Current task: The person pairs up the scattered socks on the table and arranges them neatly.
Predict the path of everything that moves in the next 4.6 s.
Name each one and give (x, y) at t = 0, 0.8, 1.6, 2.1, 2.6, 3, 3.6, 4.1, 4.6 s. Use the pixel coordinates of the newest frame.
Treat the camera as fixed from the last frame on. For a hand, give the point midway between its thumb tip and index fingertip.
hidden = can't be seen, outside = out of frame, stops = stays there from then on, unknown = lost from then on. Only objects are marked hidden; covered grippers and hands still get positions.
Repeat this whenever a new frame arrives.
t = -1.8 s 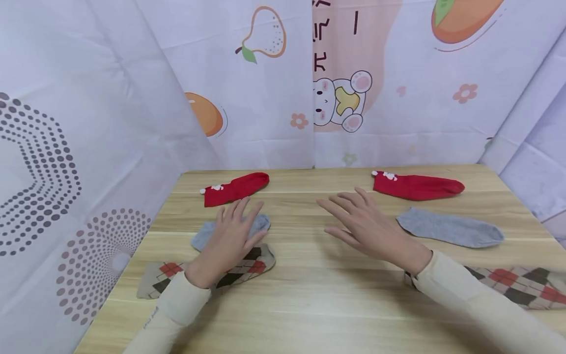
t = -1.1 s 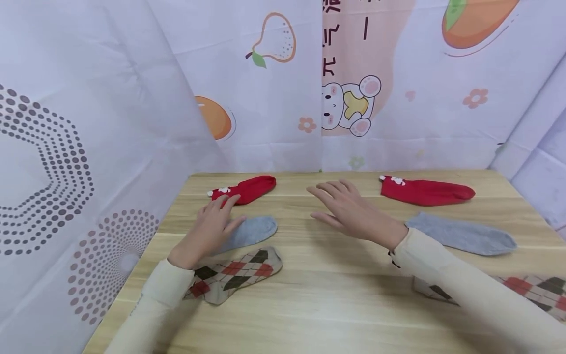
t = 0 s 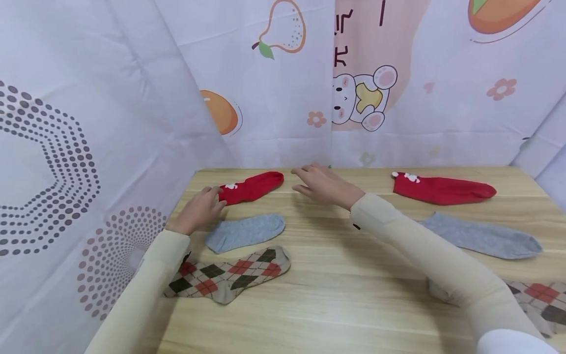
red sock with white decoration: (250, 188) (250, 188) (248, 192) (254, 188) (252, 187) (254, 187) (270, 188) (288, 190) (298, 198)
left hand: (219, 198) (215, 187) (216, 191) (217, 188) (213, 184) (214, 185) (229, 181) (246, 183) (254, 190)
right hand: (291, 181) (281, 177) (275, 180) (287, 179) (288, 179) (291, 179) (308, 183) (329, 187) (342, 195)

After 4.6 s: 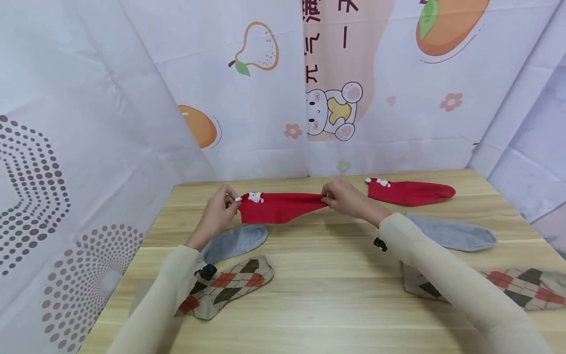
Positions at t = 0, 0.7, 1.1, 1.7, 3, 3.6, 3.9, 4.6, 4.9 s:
red sock with white decoration: (279, 206) (301, 223) (317, 237) (328, 250) (339, 274) stops
left hand: (235, 202) (252, 216) (268, 229) (278, 242) (294, 262) (314, 280) (315, 287) (336, 235) (348, 221)
right hand: (320, 202) (346, 221) (366, 238) (380, 251) (388, 265) (372, 274) (374, 278) (415, 213) (421, 199)

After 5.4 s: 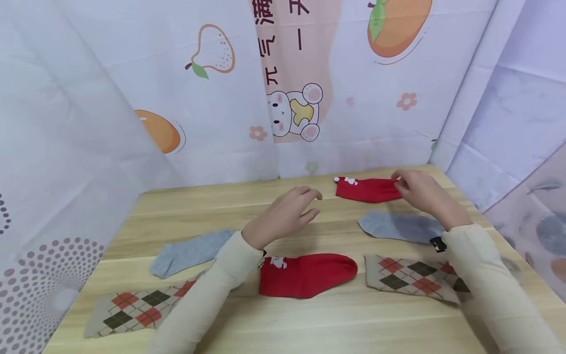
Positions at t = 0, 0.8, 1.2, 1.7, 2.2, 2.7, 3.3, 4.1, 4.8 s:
red sock with white decoration: (371, 190) (371, 190) (375, 188) (378, 188) (376, 195) (375, 191) (368, 189) (347, 195) (331, 205)
left hand: (320, 208) (334, 190) (342, 184) (344, 182) (341, 186) (340, 181) (331, 179) (310, 190) (293, 201)
right hand: (396, 183) (405, 180) (406, 183) (406, 188) (411, 195) (413, 190) (407, 188) (391, 191) (376, 197)

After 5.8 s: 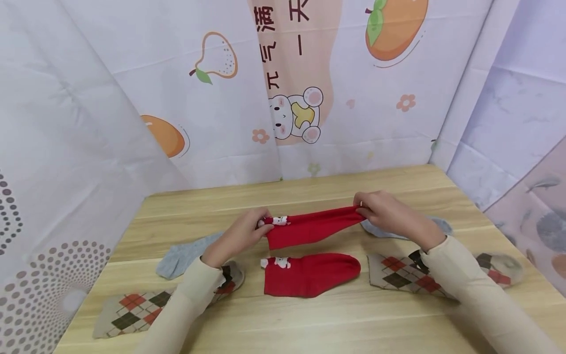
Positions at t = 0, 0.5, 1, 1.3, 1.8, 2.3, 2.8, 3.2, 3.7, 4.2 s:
red sock with white decoration: (312, 227) (307, 236) (302, 253) (306, 264) (308, 273) (309, 272) (305, 274) (303, 274) (304, 270) (302, 259)
left hand: (270, 229) (263, 238) (258, 252) (263, 259) (266, 267) (274, 263) (291, 294) (283, 301) (285, 301) (283, 295)
right hand: (358, 212) (352, 220) (350, 239) (357, 250) (352, 261) (336, 246) (321, 283) (322, 291) (324, 288) (321, 275)

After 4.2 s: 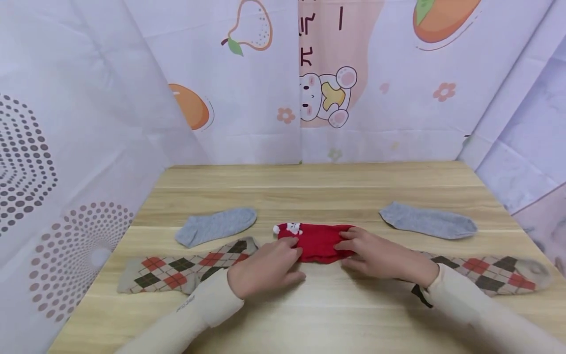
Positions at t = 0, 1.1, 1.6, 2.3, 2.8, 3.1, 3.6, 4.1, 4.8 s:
red sock with white decoration: (320, 242) (319, 199) (318, 184) (318, 170) stops
left hand: (298, 274) (301, 224) (300, 204) (300, 187) (308, 199) (298, 217) (259, 218) (210, 203) (187, 204)
right hand: (338, 260) (335, 205) (335, 190) (335, 174) (337, 186) (341, 206) (332, 214) (297, 209) (269, 203)

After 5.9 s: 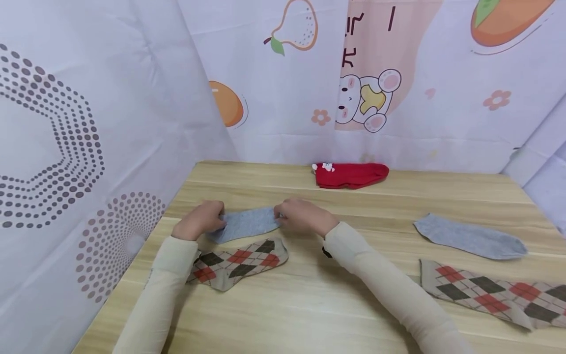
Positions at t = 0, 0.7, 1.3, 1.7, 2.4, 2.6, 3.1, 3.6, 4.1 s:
gray ankle sock: (245, 223) (255, 221) (271, 217) (293, 224) (328, 236) (340, 241) (355, 251) (362, 261) (365, 264)
left hand: (218, 222) (226, 208) (237, 207) (251, 213) (276, 225) (285, 229) (305, 240) (317, 247) (313, 245)
right hand: (275, 222) (285, 222) (303, 216) (323, 222) (357, 232) (368, 237) (385, 247) (394, 258) (392, 258)

